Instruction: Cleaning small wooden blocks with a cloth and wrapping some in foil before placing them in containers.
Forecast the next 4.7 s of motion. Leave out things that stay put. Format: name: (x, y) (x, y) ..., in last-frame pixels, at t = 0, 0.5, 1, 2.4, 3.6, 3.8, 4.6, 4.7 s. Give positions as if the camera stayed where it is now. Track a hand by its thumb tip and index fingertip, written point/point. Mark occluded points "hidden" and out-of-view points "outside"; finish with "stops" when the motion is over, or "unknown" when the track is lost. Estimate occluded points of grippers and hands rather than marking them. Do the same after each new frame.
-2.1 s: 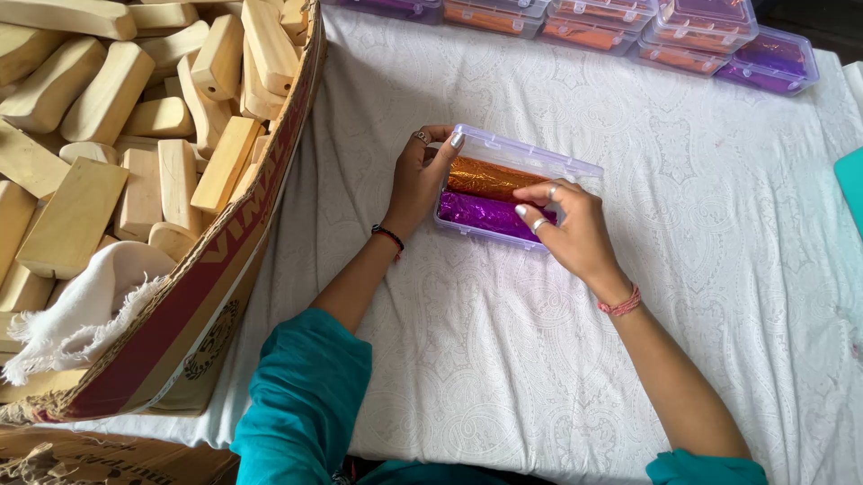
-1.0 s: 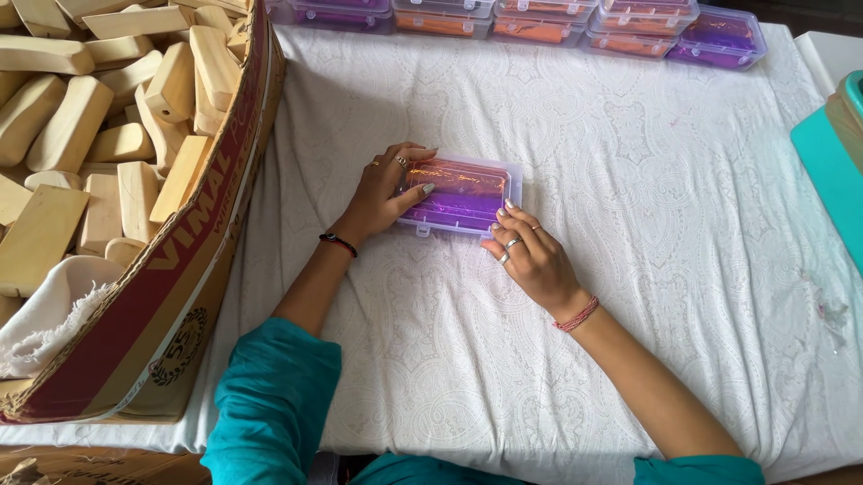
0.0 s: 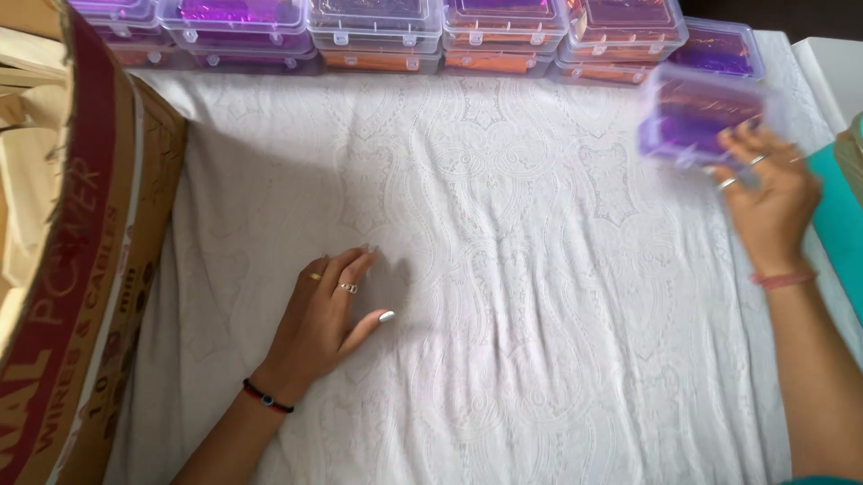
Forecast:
white frayed cloth: hidden hidden hidden outside (443, 430) (438, 439) (425, 438) (423, 441)
left hand: (386, 312)/(369, 255) (381, 313)/(359, 252) (384, 315)/(363, 255) outside outside outside outside outside

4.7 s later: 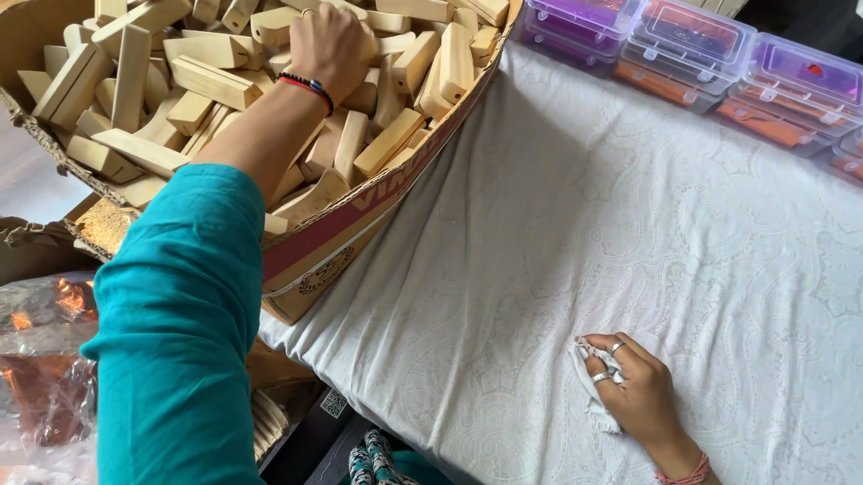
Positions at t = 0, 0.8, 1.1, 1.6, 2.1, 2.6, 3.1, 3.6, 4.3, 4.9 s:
white frayed cloth: (596, 380) (597, 392) (596, 393) (592, 381) (592, 385) (586, 379) (591, 381) (596, 397) (624, 283) (600, 298)
pale contoured wooden block: hidden hidden hidden hidden (305, 90) (313, 48) (528, 117) (495, 229) (601, 310) (620, 276)
curved wooden block: hidden hidden hidden hidden hidden hidden (540, 115) (516, 211) (494, 199) (494, 199)
rounded wooden block with end hole: (359, 40) (519, 235) stops
straight tan wooden block: (287, 62) (491, 216) stops
left hand: (355, 52)/(343, 37) (581, 179)/(578, 136) (348, 21)/(344, 3) (344, 49)/(350, 18) (331, 87)/(305, 59) (293, 69)/(284, 61) (508, 128)/(503, 69) (496, 240)/(494, 214) (585, 242)/(629, 276) (568, 241)/(624, 264)
right hand: (589, 355)/(588, 340) (590, 377)/(586, 361) (587, 374)/(584, 358) (584, 367)/(579, 345) (585, 375)/(583, 353) (584, 372)/(581, 352) (587, 369)/(583, 355) (592, 376)/(586, 359) (614, 314)/(611, 276) (579, 322)/(585, 291)

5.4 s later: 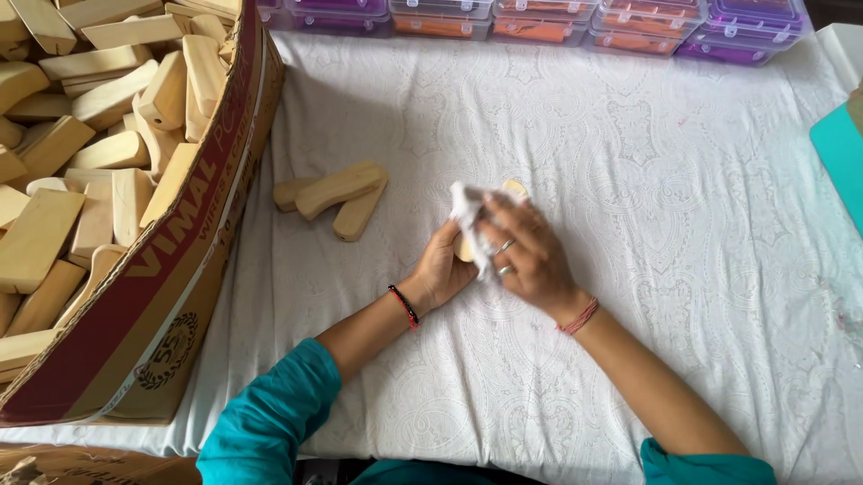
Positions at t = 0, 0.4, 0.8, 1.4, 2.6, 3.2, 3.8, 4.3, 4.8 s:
white frayed cloth: (472, 225) (485, 195) (490, 190) (451, 235) (505, 182) (478, 213) (467, 225) (455, 233) (472, 206)
pale contoured wooden block: (488, 221) (474, 238) (472, 232) (492, 204) (473, 237) hidden hidden (474, 180) hidden
left hand: (469, 214)/(492, 211) (461, 213)/(483, 211) (466, 206)/(496, 206) (433, 196)/(488, 192) (471, 210)/(496, 216) (470, 219)/(495, 219) (464, 217)/(501, 218) (461, 211)/(492, 210) (469, 210)/(501, 214)
right hand: (485, 256)/(476, 222) (480, 246)/(478, 199) (473, 255)/(482, 188) (454, 302)/(457, 220) (491, 228)/(493, 185) (469, 262)/(464, 217) (464, 266)/(486, 199) (465, 262)/(484, 202) (481, 242)/(483, 188)

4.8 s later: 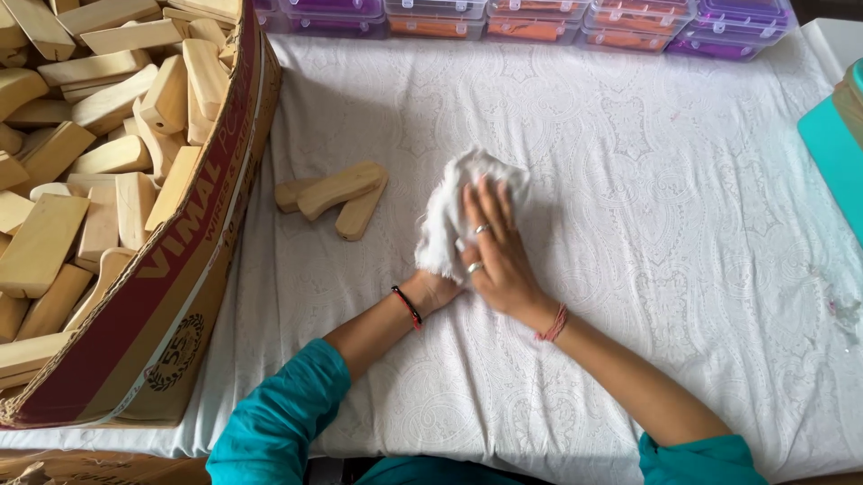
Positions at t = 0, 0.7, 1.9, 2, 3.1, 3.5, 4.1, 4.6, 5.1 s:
white frayed cloth: (461, 209) (462, 228) (512, 211) (523, 212) (526, 207) (487, 213) (502, 207) (555, 200) (546, 215)
pale contoured wooden block: hidden hidden (489, 228) (501, 239) (513, 246) (483, 195) (500, 233) (528, 230) (522, 231)
left hand: (458, 213)/(489, 217) (457, 222)/(478, 216) (497, 235)/(499, 229) (489, 230)/(497, 234) (500, 254)/(498, 262) (469, 229)/(482, 233) (477, 237)/(489, 270) (505, 253)/(513, 277) (489, 245)/(504, 291)
right hand: (472, 244)/(472, 191) (490, 247)/(481, 238) (513, 204)/(512, 207) (523, 198)/(530, 213) (538, 184)/(518, 188) (492, 227)/(509, 195) (513, 214)/(498, 199) (560, 193)/(530, 192) (545, 205)/(510, 200)

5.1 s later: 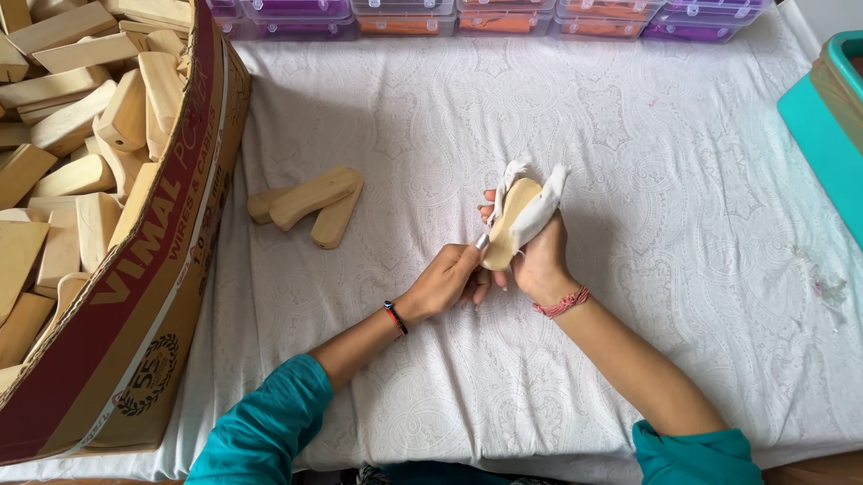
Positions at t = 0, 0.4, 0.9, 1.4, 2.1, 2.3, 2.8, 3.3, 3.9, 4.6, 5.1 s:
white frayed cloth: (535, 205) (488, 230) (477, 224) (471, 237) (526, 212) (535, 215) (445, 193) (481, 224) (628, 174) (635, 192) (516, 211)
pale contoured wooden block: (511, 222) (453, 192) (467, 209) (480, 224) (491, 240) (499, 238) (476, 219) (467, 255) (643, 166) (621, 169) (621, 169)
curved wooden block: (313, 195) (313, 195) (313, 195) (313, 195) (313, 195) (313, 195) (313, 195) (313, 195) (332, 194) (493, 217) (474, 227)
left hand: (477, 238)/(494, 283) (434, 208)/(441, 217) (451, 219)/(470, 221) (449, 210)/(474, 226) (499, 256)/(502, 226) (510, 268)/(501, 216) (442, 223)/(468, 235) (462, 224)/(484, 254) (370, 193)/(359, 160) (482, 242)/(473, 203) (470, 250)/(452, 187)
right hand: (534, 195)/(498, 191) (495, 213)/(481, 211) (466, 233)/(463, 198) (468, 257)/(460, 207) (528, 183)/(516, 203) (555, 170)/(541, 178) (463, 258)/(449, 206) (487, 236)/(492, 216) (655, 180)/(657, 160) (637, 175)/(633, 161) (506, 228)/(490, 208)

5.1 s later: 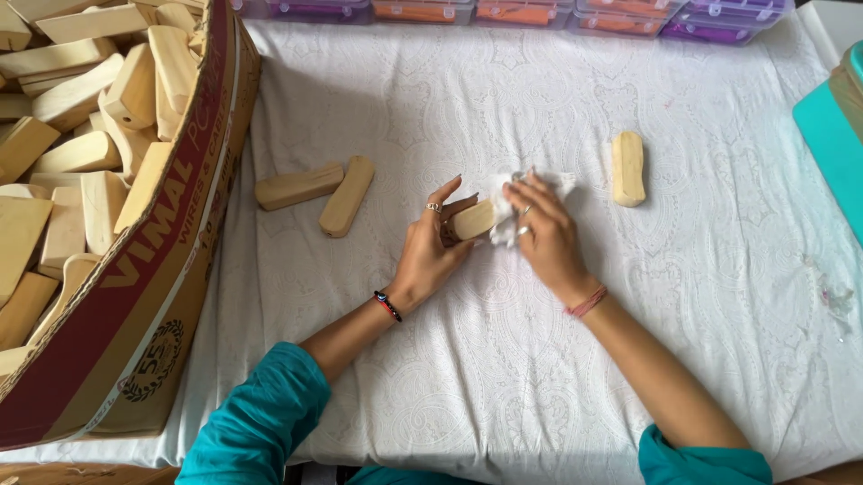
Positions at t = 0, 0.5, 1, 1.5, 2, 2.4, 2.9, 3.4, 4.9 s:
white frayed cloth: (519, 203) (489, 187) (480, 194) (471, 202) (495, 195) (492, 198) (468, 203) (504, 191) (498, 192)
curved wooden block: (479, 218) (480, 209) (496, 215) (485, 218) (494, 224) (494, 217) (493, 207) (476, 226) (469, 222)
left hand: (472, 242)/(455, 176) (468, 233)/(460, 197) (461, 242)/(445, 170) (465, 235)/(426, 172) (472, 250)/(473, 208) (473, 243)/(443, 172) (466, 239)/(449, 186) (469, 248)/(459, 184) (460, 244)/(440, 181)
right hand: (509, 221)/(493, 199) (488, 223)/(475, 200) (485, 239)/(465, 222) (484, 233)/(466, 217) (496, 233)/(485, 212) (487, 246)/(469, 218) (474, 244)/(457, 225) (500, 224)/(491, 212) (496, 234)/(476, 208)

